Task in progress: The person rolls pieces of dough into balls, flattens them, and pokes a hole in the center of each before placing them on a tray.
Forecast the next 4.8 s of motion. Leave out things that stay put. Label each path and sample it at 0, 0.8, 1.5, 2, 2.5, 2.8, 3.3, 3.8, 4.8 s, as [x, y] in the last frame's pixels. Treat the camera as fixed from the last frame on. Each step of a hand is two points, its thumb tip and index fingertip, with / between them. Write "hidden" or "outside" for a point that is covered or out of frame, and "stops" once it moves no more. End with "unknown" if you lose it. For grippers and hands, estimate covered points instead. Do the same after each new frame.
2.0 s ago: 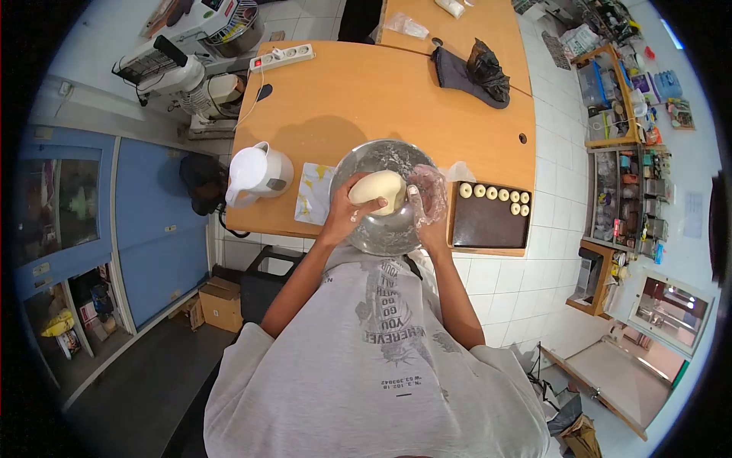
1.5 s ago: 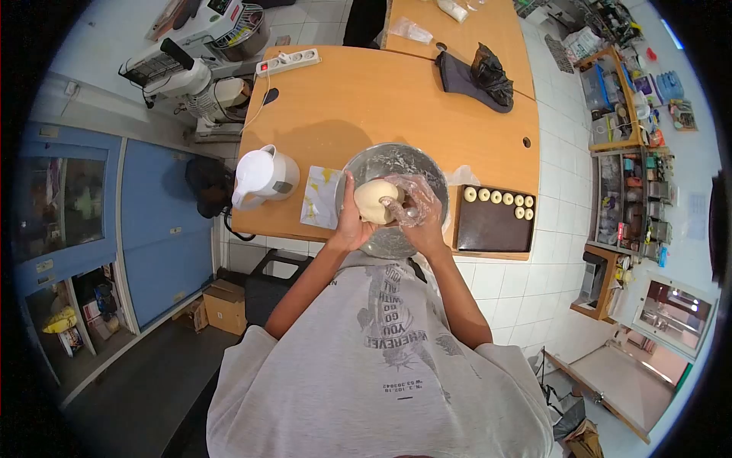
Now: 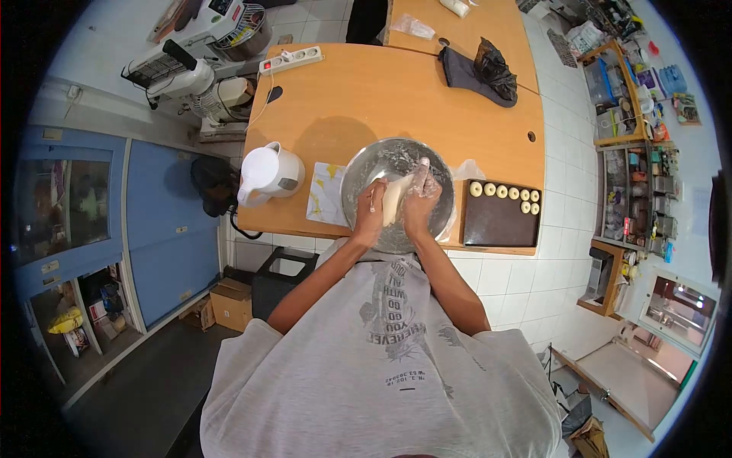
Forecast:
large lump of pale dough: [395, 198] [389, 178] [392, 187] [396, 199] [397, 189] [403, 188] [405, 188] [404, 188] [400, 200]
left hand: [379, 181]/[391, 186] [385, 163]/[385, 162] [400, 174]/[386, 152] [403, 213]/[395, 181] [402, 206]/[398, 176] [395, 201]/[396, 170] [396, 195]/[400, 174] [396, 190]/[396, 176] [411, 199]/[404, 162]
right hand: [420, 160]/[408, 184] [402, 179]/[418, 157] [407, 184]/[409, 173] [408, 189]/[407, 183] [395, 196]/[403, 176] [401, 191]/[407, 177] [403, 192]/[412, 175] [411, 199]/[415, 185] [450, 191]/[446, 172]

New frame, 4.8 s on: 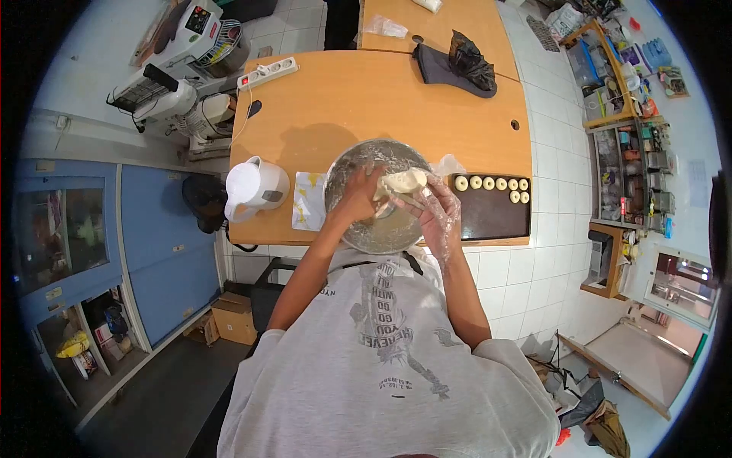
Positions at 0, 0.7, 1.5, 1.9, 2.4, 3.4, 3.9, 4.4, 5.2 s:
small ball of pale dough: [404, 181] [391, 183] [372, 187] [363, 182] [365, 184] [356, 177] [368, 180] [353, 171] [374, 185]
left hand: [392, 200]/[383, 164] [377, 192]/[373, 184] [376, 195]/[365, 178] [355, 183]/[359, 171] [361, 186]/[359, 176] [350, 175]/[352, 168] [368, 184]/[365, 170] [356, 171]/[354, 162] [373, 185]/[372, 171]
right hand: [422, 189]/[417, 170] [396, 197]/[397, 175] [422, 187]/[393, 177] [425, 176]/[398, 165] [402, 186]/[384, 170] [411, 188]/[398, 157] [400, 186]/[382, 161] [395, 187]/[389, 158] [383, 194]/[385, 170]

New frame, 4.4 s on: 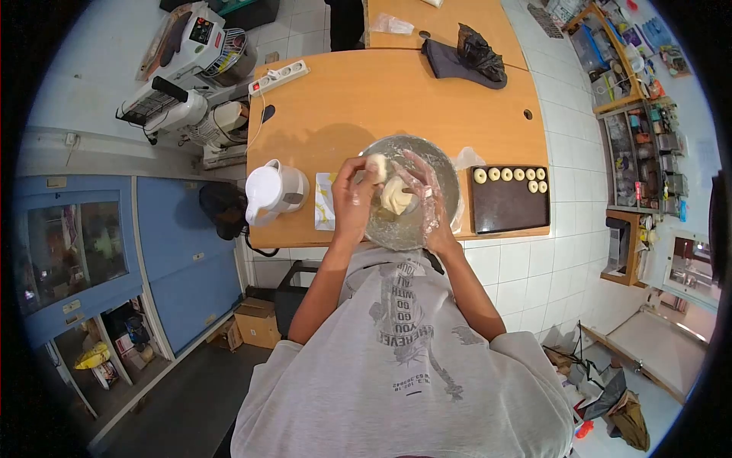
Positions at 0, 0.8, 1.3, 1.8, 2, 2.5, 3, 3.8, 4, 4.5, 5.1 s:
small ball of pale dough: [376, 167] [398, 180] [411, 190] [406, 198] [405, 203] hidden hidden [420, 247] [406, 256] [418, 227] [438, 222]
left hand: [379, 167]/[376, 158] [397, 180]/[395, 167] [410, 193]/[410, 172] [385, 167]/[402, 167] [388, 162]/[415, 158] [379, 161]/[395, 132] [393, 179]/[377, 134] [339, 263]/[334, 145] [345, 237]/[337, 142] [411, 200]/[387, 150] [392, 201]/[373, 145]
right hand: [421, 181]/[411, 152] [407, 189]/[408, 165] [420, 189]/[420, 177] [411, 208]/[413, 186] [411, 214]/[409, 191] [415, 195]/[410, 148] [417, 215]/[410, 167] [428, 238]/[404, 178] [427, 259]/[406, 199] [471, 206]/[440, 132] [465, 196]/[421, 144]

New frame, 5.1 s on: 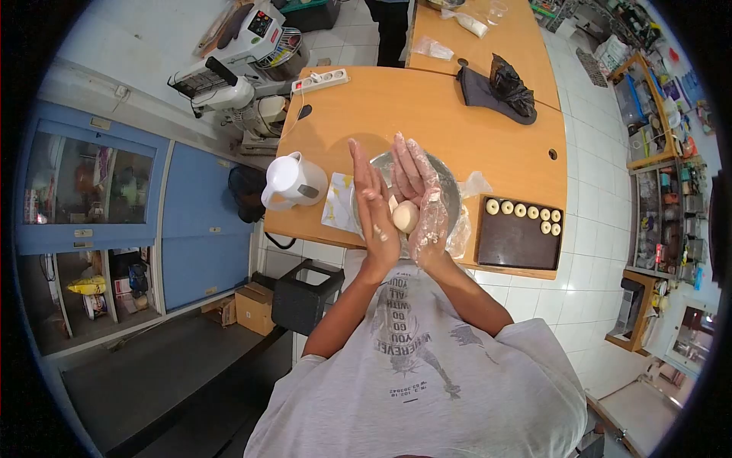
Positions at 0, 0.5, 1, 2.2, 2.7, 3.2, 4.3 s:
left hand: [362, 187]/[365, 143] [367, 165]/[369, 131] [358, 186]/[374, 156] [382, 200]/[395, 180] [374, 186]/[392, 168] [392, 192]/[398, 172] [385, 182]/[396, 149]
right hand: [428, 192]/[401, 144] [382, 209]/[394, 152] [379, 226]/[377, 159] [384, 211]/[386, 173] [382, 211]/[383, 165] [393, 213]/[390, 179] [391, 202]/[386, 168]

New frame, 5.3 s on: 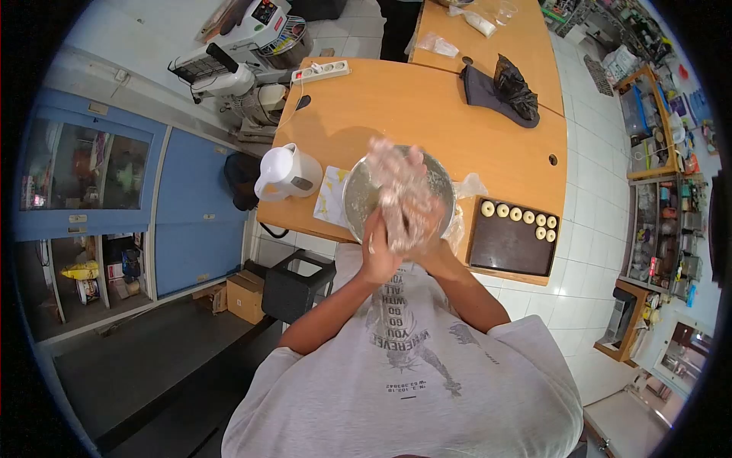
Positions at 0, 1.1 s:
left hand: [377, 197]/[384, 175] [340, 167]/[386, 132]
right hand: [377, 204]/[369, 169] [355, 201]/[357, 156]

